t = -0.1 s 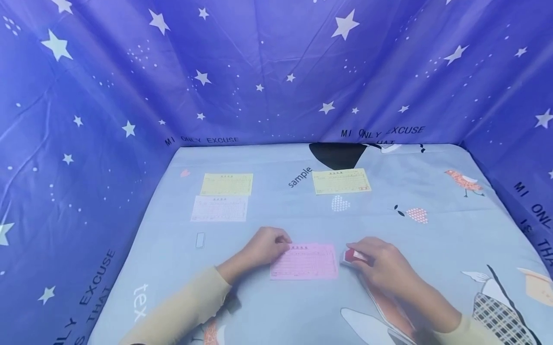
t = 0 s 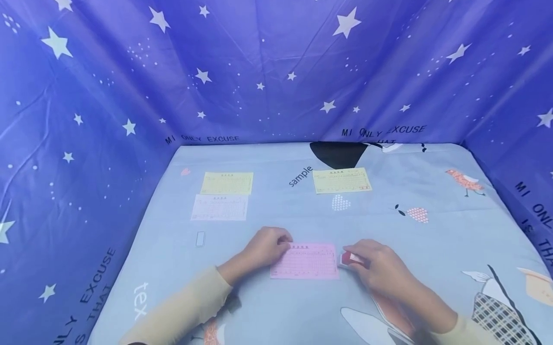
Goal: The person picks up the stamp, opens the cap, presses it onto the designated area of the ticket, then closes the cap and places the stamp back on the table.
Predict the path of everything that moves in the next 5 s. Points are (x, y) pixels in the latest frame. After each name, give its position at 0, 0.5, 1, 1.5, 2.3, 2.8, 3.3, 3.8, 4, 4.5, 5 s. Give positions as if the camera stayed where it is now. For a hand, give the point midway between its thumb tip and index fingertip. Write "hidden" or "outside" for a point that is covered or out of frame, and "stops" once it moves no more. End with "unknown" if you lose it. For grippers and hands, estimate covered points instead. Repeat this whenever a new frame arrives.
red stamp: (349, 259) (336, 264) (328, 267) stops
left hand: (294, 246) (290, 257) stops
right hand: (350, 258) (337, 265) (329, 269) stops

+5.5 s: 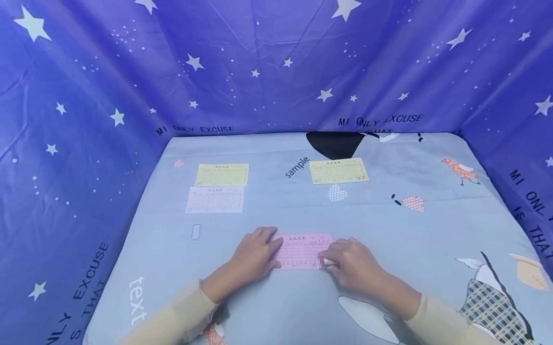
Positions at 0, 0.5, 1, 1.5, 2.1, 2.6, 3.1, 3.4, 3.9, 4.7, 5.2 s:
red stamp: (325, 261) (325, 261) (379, 227) (414, 241) (420, 250) (424, 253) (431, 252) (429, 252) (433, 253) (433, 253) (429, 251)
pink ticket: (302, 251) (302, 251) (302, 251) (302, 251) (304, 251) (325, 232) (318, 222) (333, 214) (349, 201) stops
left hand: (286, 253) (286, 253) (285, 254) (281, 245) (282, 237) (303, 220) (300, 206) (310, 201) (326, 193) (324, 187) (258, 181)
right hand: (326, 262) (328, 262) (382, 229) (417, 241) (422, 250) (427, 254) (433, 254) (430, 253) (435, 254) (434, 254) (431, 251)

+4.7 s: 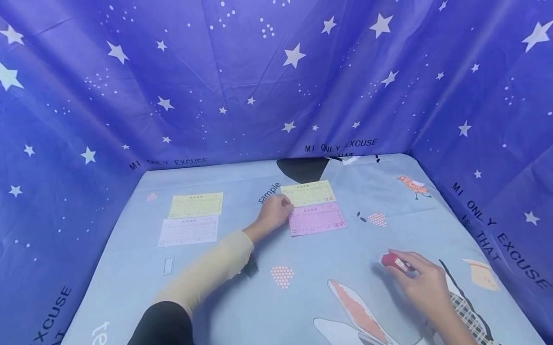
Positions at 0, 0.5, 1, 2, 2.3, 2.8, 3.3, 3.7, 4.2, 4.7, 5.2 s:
red stamp: (392, 261) (389, 259) (384, 256) (371, 256) (367, 256) (352, 260) (346, 260) (337, 259) (316, 263) (301, 266) (297, 270)
white ticket: (188, 231) (188, 231) (188, 231) (186, 236) (195, 238) (246, 255) (271, 262) (276, 264) stops
left hand: (294, 207) (231, 206) (164, 227) (159, 227) (167, 232) (219, 245) (244, 253) (249, 255) (251, 257) stops
right hand: (393, 262) (391, 259) (385, 257) (373, 257) (368, 257) (353, 260) (347, 261) (339, 260) (318, 262) (304, 266) (300, 270)

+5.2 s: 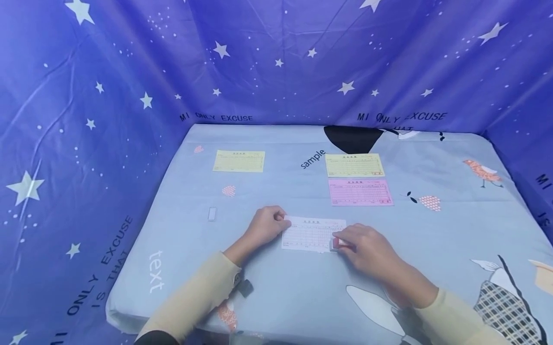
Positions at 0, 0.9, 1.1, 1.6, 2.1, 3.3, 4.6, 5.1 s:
red stamp: (338, 242) (335, 243) (335, 243) (335, 243) (336, 242) (338, 241) (380, 231) (380, 233)
white ticket: (314, 234) (314, 234) (314, 234) (314, 234) (314, 234) (313, 232) (300, 173) (300, 169)
left hand: (292, 224) (292, 223) (292, 222) (292, 222) (293, 222) (289, 219) (277, 164) (278, 160)
right hand: (340, 244) (338, 244) (338, 244) (338, 244) (340, 245) (342, 242) (383, 231) (383, 234)

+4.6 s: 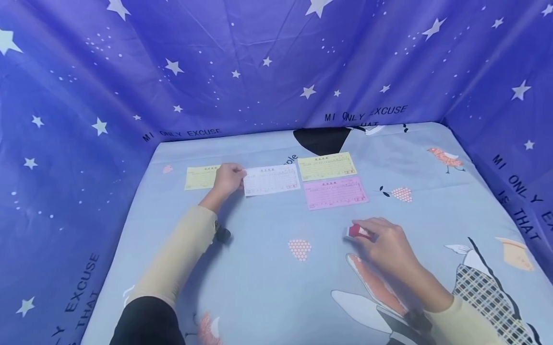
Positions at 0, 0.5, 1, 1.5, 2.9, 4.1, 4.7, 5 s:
red stamp: (357, 231) (357, 233) (359, 232) (357, 232) (363, 238) (350, 239) (348, 242) (343, 242)
yellow ticket: (208, 177) (208, 177) (208, 177) (208, 177) (207, 178) (202, 196) (249, 223) (267, 236)
left hand: (248, 173) (249, 170) (248, 165) (198, 173) (187, 181) (178, 199) (225, 221) (243, 233)
right hand: (360, 231) (361, 233) (362, 233) (359, 232) (365, 239) (353, 240) (351, 242) (347, 243)

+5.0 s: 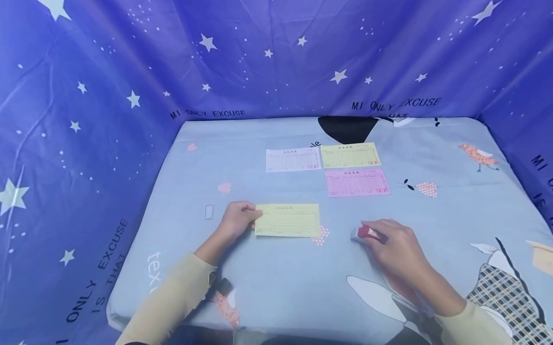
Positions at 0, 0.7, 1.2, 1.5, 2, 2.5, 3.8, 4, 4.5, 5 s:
red stamp: (365, 232) (355, 233) (337, 234) (327, 237) (322, 237) (319, 238) stops
yellow ticket: (287, 220) (297, 230) stops
left hand: (264, 215) (273, 223) stops
right hand: (369, 232) (357, 233) (339, 234) (330, 240) (324, 240) stops

